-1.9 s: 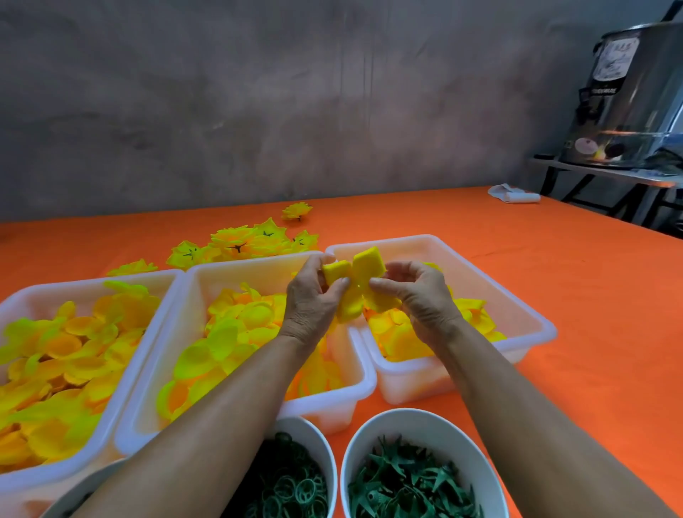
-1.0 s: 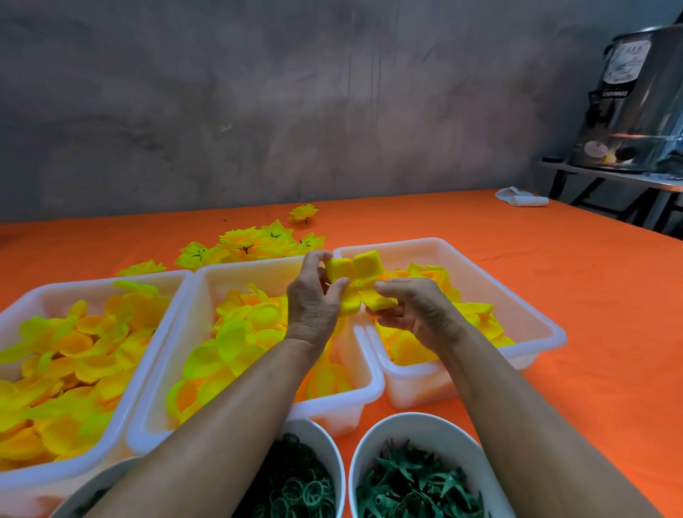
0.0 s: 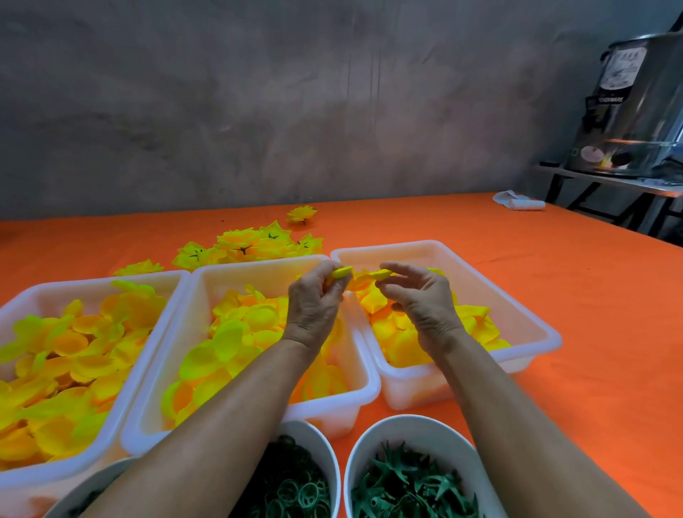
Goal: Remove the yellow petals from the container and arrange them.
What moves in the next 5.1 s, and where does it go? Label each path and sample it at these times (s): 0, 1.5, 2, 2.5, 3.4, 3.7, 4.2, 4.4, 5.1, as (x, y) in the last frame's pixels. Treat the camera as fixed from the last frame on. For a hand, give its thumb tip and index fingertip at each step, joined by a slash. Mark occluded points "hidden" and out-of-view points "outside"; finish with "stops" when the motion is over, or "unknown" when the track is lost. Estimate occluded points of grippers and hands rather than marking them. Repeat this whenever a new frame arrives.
stack of yellow fabric petals: (361, 278) (385, 289) (384, 283) (397, 272) (452, 277) (443, 266) (433, 262) (406, 268) (382, 287)
yellow pointed petal layer: hidden hidden (351, 275) (343, 273) (355, 284) (378, 284) hidden hidden hidden
left hand: (347, 272)/(347, 275) (385, 292)/(367, 278) (344, 267)/(343, 265) (335, 269)/(337, 267) (349, 297)/(355, 284) (374, 301)/(379, 277) (380, 307)/(387, 283) (378, 288)/(374, 272) (369, 286)/(369, 283)
right hand: (378, 288)/(377, 263) (371, 281)/(381, 279) (377, 274)/(381, 272) (403, 262)/(411, 273) (439, 269)/(445, 282) (441, 272)/(443, 279) (426, 263)/(430, 271) (397, 266)/(403, 269) (368, 273)/(383, 277)

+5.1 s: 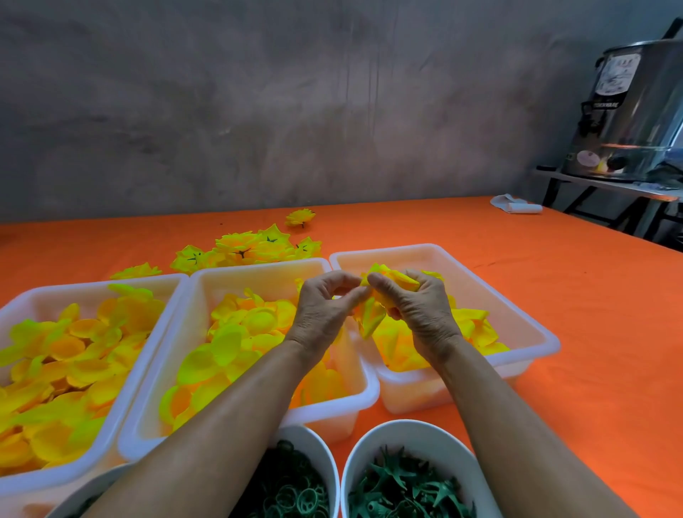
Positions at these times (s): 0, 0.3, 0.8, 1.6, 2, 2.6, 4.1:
stack of yellow fabric petals: (381, 290) (388, 293) (397, 290) (395, 288) (404, 288) (448, 275) (430, 296)
yellow pointed petal layer: hidden (349, 273) (344, 276) (350, 283) (349, 278) (350, 283) (367, 292)
left hand: (368, 289)/(368, 287) (340, 267)/(340, 270) (336, 287)/(338, 250) (361, 292)/(349, 272) (352, 278)/(346, 275) (348, 276)/(349, 267) (352, 282)/(358, 282)
right hand: (367, 277)/(382, 281) (380, 275)/(403, 269) (394, 275)/(415, 286) (390, 273)/(418, 290) (403, 269)/(422, 287) (457, 261)/(457, 282) (443, 290)/(448, 293)

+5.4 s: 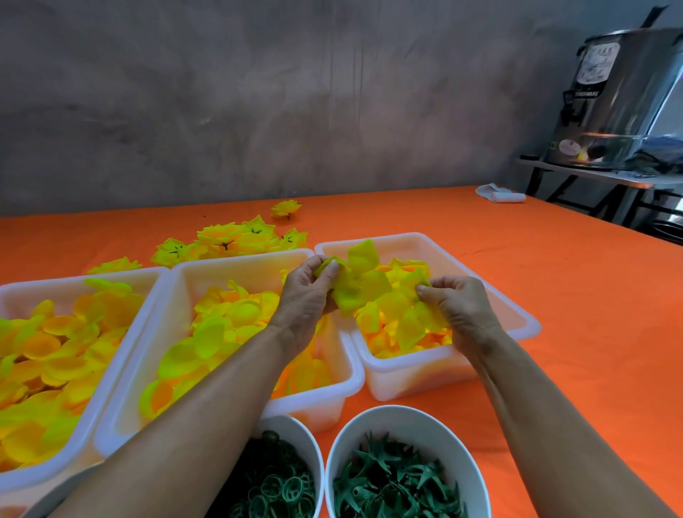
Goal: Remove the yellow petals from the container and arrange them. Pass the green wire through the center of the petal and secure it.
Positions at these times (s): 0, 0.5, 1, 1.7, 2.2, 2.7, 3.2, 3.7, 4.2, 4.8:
left hand: (339, 262)/(348, 262) (368, 293)/(372, 278) (329, 263)/(336, 255) (63, 315)/(92, 315) outside outside outside outside outside unknown
right hand: (414, 293)/(419, 292) (415, 292)/(418, 279) (402, 302)/(400, 304) (266, 337)/(260, 335) (225, 407)/(212, 416) (177, 458)/(157, 477) outside outside outside outside

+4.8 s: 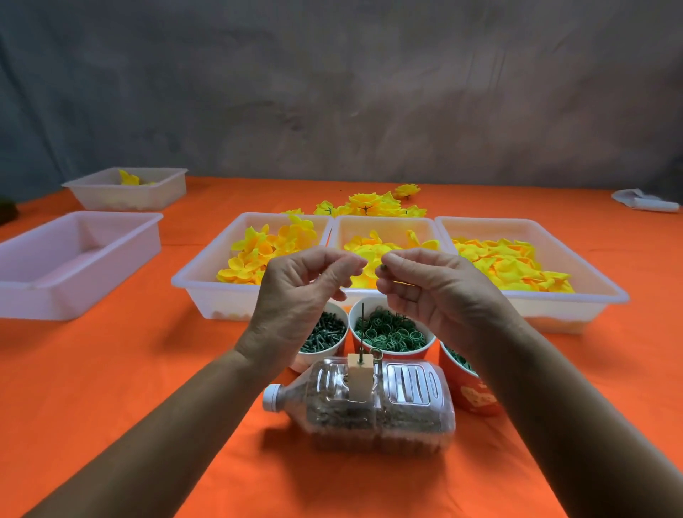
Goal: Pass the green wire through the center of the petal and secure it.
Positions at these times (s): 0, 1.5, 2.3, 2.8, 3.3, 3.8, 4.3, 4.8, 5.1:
small green plastic stem piece: (382, 268) (361, 298) (367, 293) (362, 303) (366, 295) stops
left hand: (359, 264)/(367, 264) (374, 313)/(365, 306) (372, 314)/(354, 311) (373, 314)/(355, 311) (373, 312)/(355, 312) (374, 316)/(357, 313) (375, 317)/(356, 313) (372, 315)/(360, 312) (373, 313)/(363, 311)
right hand: (386, 263)/(383, 263) (369, 294)/(356, 282) (369, 304)/(360, 288) (366, 302)/(356, 293) (366, 309)/(360, 289) (367, 308)/(360, 290) (372, 303)/(363, 294) (361, 305)/(356, 292) (359, 302)/(355, 293)

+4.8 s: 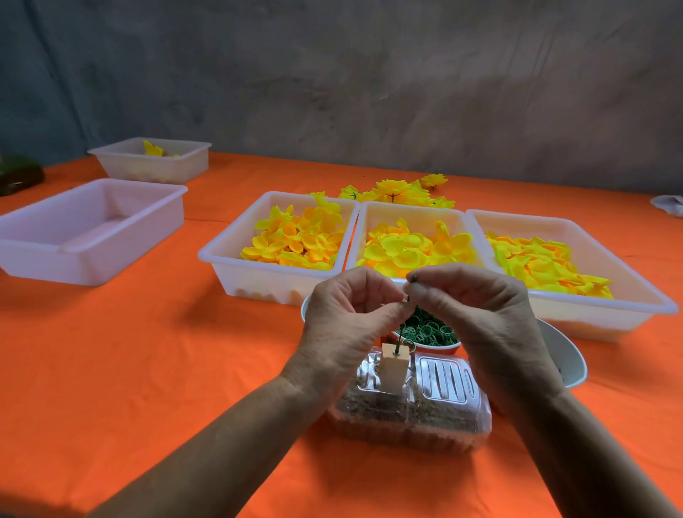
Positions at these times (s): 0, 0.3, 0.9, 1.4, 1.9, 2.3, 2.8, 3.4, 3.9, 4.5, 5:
small green plastic stem piece: (411, 282) (410, 281) (414, 285) (414, 279) (410, 281) (414, 281) (407, 297) (399, 338) (399, 336) (400, 336) (400, 342)
left hand: (416, 305)/(406, 302) (417, 304)/(407, 301) (418, 306)/(404, 304) (415, 297)/(407, 297) (414, 297)/(409, 294) (415, 297)/(408, 294) (392, 301)/(404, 297) (408, 334)/(404, 327) (407, 327)/(406, 330) (406, 329)/(407, 332) (359, 277)/(355, 292)
right hand: (412, 294)/(406, 280) (409, 291)/(404, 281) (415, 293)/(411, 288) (413, 288)/(411, 288) (401, 287)/(403, 288) (409, 289)/(404, 294) (398, 300)/(400, 309) (394, 337)/(395, 341) (393, 338)/(394, 341) (394, 341)/(395, 336) (396, 347)/(395, 346)

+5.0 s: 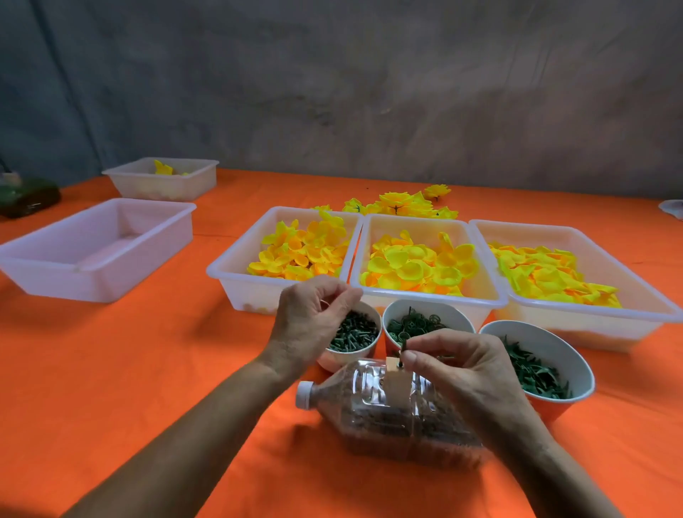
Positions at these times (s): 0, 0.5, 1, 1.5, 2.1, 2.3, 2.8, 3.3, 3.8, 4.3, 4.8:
yellow rounded petal layer: hidden hidden hidden hidden (340, 229) (394, 241) (434, 259) (416, 264) (417, 263) (438, 239) (427, 244)
left hand: (361, 291)/(357, 305) (321, 268)/(329, 269) (316, 261)/(319, 268) (324, 269)/(323, 262) (333, 232)/(340, 227) (376, 238)/(383, 232) (422, 244)/(420, 238) (420, 247)/(427, 253) (407, 246)/(409, 251) (440, 216)/(424, 205) (417, 237)/(420, 239)
right hand: (398, 360)/(397, 359) (411, 320)/(406, 314) (391, 316)/(383, 314) (396, 320)/(391, 322) (401, 294)/(393, 293) (415, 257)/(401, 248) (446, 267)/(435, 257) (441, 272)/(429, 242) (430, 296)/(421, 230) (433, 229)/(425, 247) (425, 246)/(415, 247)

